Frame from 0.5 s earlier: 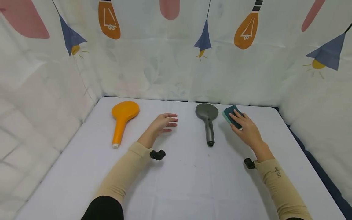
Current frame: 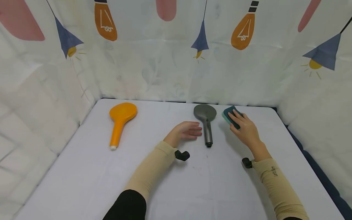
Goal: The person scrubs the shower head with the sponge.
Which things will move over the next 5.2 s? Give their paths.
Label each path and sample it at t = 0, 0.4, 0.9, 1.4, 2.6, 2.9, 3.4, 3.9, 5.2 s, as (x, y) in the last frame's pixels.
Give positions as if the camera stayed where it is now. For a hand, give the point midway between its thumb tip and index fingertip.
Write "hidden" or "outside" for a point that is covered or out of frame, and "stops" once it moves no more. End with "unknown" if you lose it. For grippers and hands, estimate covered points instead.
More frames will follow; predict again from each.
gray metal shower head: (206, 120) (206, 120) (204, 118) (202, 117) (186, 123) stops
green scrub sponge: (233, 117) (234, 116) (233, 116) (232, 116) (216, 115) (209, 113) (204, 112) (191, 120) (190, 111)
left hand: (194, 125) (198, 125) (200, 124) (201, 124) (178, 134) (177, 136) (177, 137) (178, 136) (180, 136)
right hand: (227, 120) (228, 120) (228, 119) (226, 118) (211, 118) (204, 116) (199, 114) (184, 127) (182, 118)

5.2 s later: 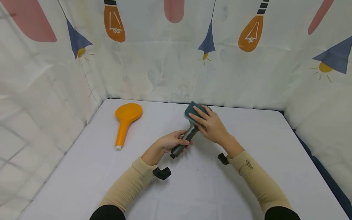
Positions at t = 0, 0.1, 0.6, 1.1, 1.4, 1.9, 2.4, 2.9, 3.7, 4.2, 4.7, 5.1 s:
gray metal shower head: (193, 126) (194, 126) (193, 128) (193, 124) (192, 123) (190, 121) (190, 120) (188, 118) (183, 116) stops
green scrub sponge: (196, 113) (203, 108) (191, 116) (205, 106) (202, 108) (202, 108) (204, 107) (208, 105) (200, 105) (206, 103) (192, 112) (205, 105)
left hand: (185, 138) (185, 137) (185, 137) (185, 135) (184, 136) (183, 134) (182, 133) (181, 132) (177, 129) stops
right hand: (188, 120) (195, 113) (185, 123) (196, 111) (194, 115) (196, 114) (197, 113) (201, 111) (194, 110) (201, 107) (187, 121) (199, 110)

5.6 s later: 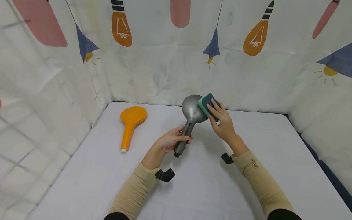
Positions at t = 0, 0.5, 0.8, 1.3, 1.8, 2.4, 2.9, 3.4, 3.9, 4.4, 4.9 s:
gray metal shower head: (191, 119) (192, 121) (201, 115) (198, 123) (195, 125) (197, 123) (195, 123) (196, 122) (198, 122) stops
green scrub sponge: (209, 106) (199, 107) (188, 115) (213, 100) (193, 108) (210, 101) (196, 104) (202, 103) (215, 101) (204, 101) (203, 101)
left hand: (185, 133) (186, 134) (188, 136) (189, 137) (189, 137) (189, 137) (188, 136) (189, 136) (190, 137) stops
right hand: (203, 111) (190, 115) (181, 125) (205, 101) (185, 116) (202, 102) (187, 111) (193, 109) (208, 103) (194, 107) (194, 106)

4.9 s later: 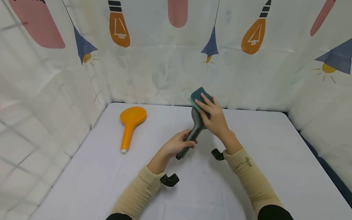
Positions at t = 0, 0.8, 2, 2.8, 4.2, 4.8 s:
gray metal shower head: (198, 123) (191, 118) (196, 122) (196, 122) (185, 113) (186, 114)
green scrub sponge: (202, 100) (200, 107) (215, 105) (201, 101) (203, 107) (210, 107)
left hand: (191, 138) (186, 132) (188, 136) (189, 137) (180, 127) (181, 128)
right hand: (192, 106) (192, 116) (210, 107) (191, 107) (196, 116) (205, 114)

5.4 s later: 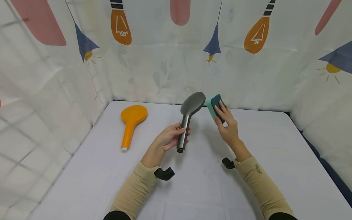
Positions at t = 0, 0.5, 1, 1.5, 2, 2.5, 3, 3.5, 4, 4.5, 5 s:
gray metal shower head: (188, 115) (188, 118) (192, 120) (192, 122) (195, 122) (193, 122) (192, 123) (192, 124) (194, 123) (188, 121) (186, 116)
green scrub sponge: (216, 108) (210, 108) (206, 106) (200, 109) (208, 104) (206, 101) (197, 104) (189, 108) (207, 100) (193, 111) (208, 106)
left hand: (181, 127) (183, 126) (186, 130) (188, 130) (190, 132) (188, 132) (187, 133) (188, 134) (187, 134) (184, 129) (181, 126)
right hand: (211, 114) (205, 113) (201, 109) (194, 116) (201, 109) (198, 106) (190, 111) (183, 116) (199, 102) (188, 120) (201, 112)

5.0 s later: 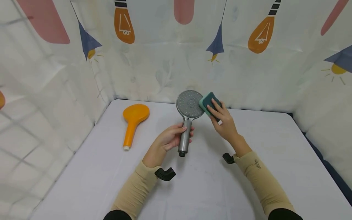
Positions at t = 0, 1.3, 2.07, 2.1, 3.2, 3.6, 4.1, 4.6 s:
gray metal shower head: (188, 116) (187, 116) (181, 118) (180, 118) (173, 115) (171, 114) (171, 114) (174, 115)
green scrub sponge: (211, 106) (206, 113) (209, 113) (209, 113) (197, 123) (195, 127) (195, 133) (191, 129)
left hand: (183, 126) (182, 125) (179, 124) (178, 124) (164, 113) (164, 113) (163, 113) (167, 114)
right hand: (204, 112) (201, 122) (204, 121) (204, 121) (192, 132) (190, 135) (190, 143) (187, 140)

